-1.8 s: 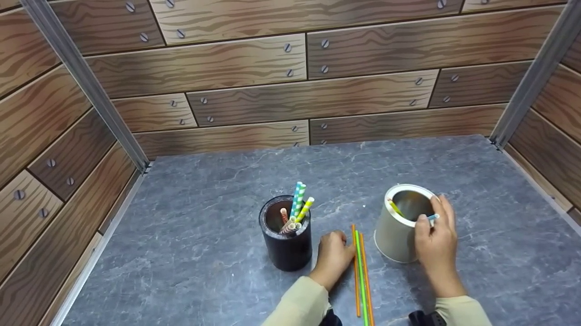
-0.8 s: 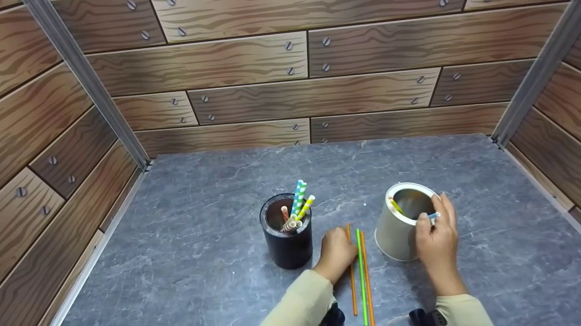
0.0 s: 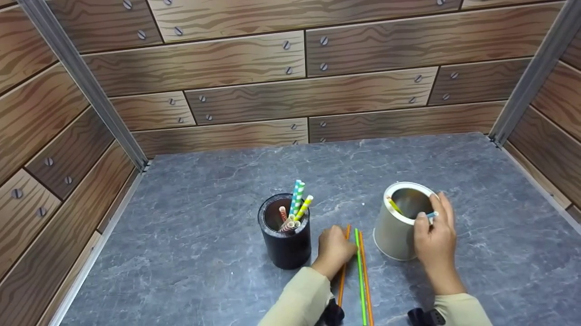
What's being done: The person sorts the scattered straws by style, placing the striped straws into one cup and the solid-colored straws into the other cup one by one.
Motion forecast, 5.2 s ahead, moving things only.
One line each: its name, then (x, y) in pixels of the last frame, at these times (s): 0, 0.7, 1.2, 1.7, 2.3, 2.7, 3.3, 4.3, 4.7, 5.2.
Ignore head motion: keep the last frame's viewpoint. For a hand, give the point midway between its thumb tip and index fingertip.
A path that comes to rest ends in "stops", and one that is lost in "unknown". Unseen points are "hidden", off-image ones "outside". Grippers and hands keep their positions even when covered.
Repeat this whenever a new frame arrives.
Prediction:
orange straw: (344, 269) (342, 266) (344, 265) (351, 253) (357, 231) (354, 219) (350, 206) (365, 205) (372, 206) (393, 210)
left hand: (353, 247) (354, 245) (352, 241) (357, 229) (357, 215) (353, 210) (344, 202) (359, 207) (367, 210) (379, 214)

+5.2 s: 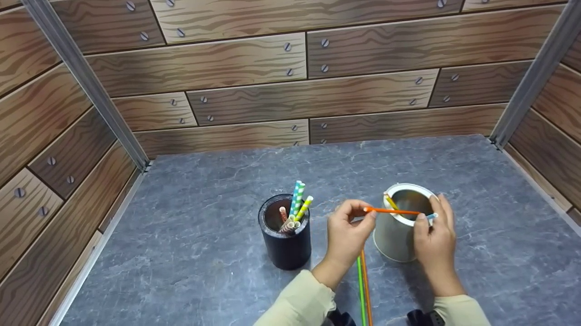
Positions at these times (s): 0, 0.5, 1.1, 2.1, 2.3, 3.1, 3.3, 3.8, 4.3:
orange straw: (393, 211) (397, 212) (414, 217) stops
left hand: (379, 215) (383, 217) (380, 223) (360, 243) (359, 247) (359, 254) stops

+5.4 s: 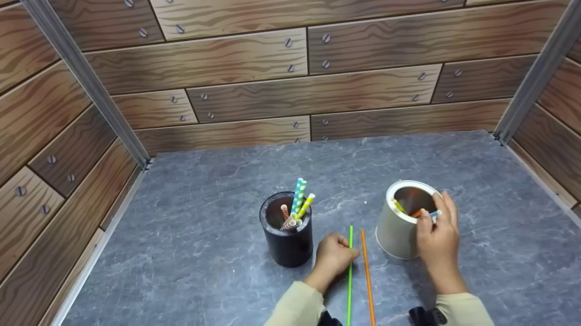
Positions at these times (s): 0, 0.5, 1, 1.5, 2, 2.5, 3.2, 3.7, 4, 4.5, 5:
green straw: (350, 275) (350, 274) (354, 264) (358, 250) (358, 236) (358, 219) (354, 208) (361, 210) (366, 208) (377, 209) (380, 209)
left hand: (357, 253) (354, 248) (354, 237) (356, 227) (355, 219) (354, 211) (351, 211) (360, 217) (364, 216) (373, 215) (375, 217)

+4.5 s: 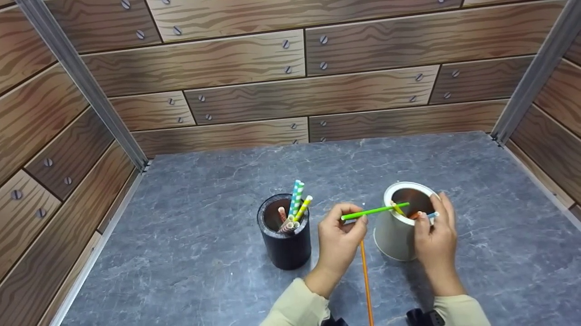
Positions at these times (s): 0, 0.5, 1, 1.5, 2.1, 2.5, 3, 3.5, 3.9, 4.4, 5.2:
green straw: (375, 211) (378, 211) (393, 198) stops
left hand: (371, 217) (372, 219) (372, 220) (367, 225) (369, 241) (366, 251) (369, 257) stops

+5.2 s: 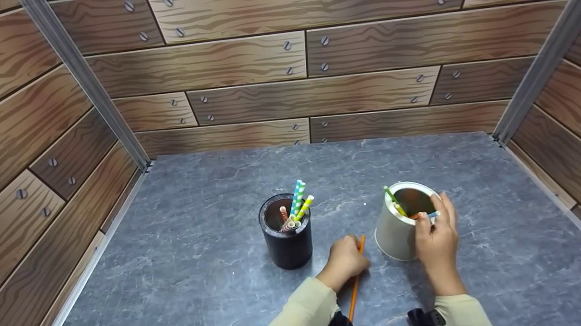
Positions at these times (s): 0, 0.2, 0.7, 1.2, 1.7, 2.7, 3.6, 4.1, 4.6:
orange straw: (357, 279) (356, 279) (358, 278) (353, 273) (350, 263) (352, 229) (348, 213) (361, 214) (371, 214)
left hand: (368, 259) (367, 258) (367, 257) (361, 253) (357, 243) (358, 223) (341, 218) (353, 224) (365, 222)

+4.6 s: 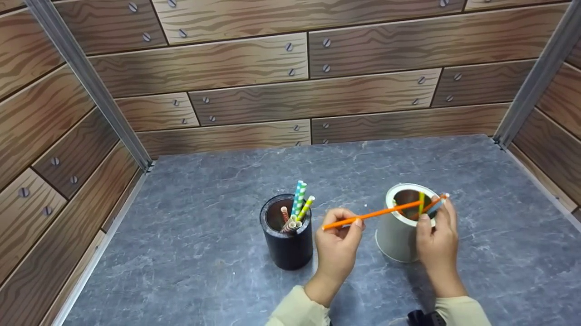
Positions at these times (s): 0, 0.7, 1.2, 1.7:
orange straw: (372, 215) (385, 216) (396, 216) (398, 216)
left hand: (366, 223) (380, 222) (390, 222) (388, 226)

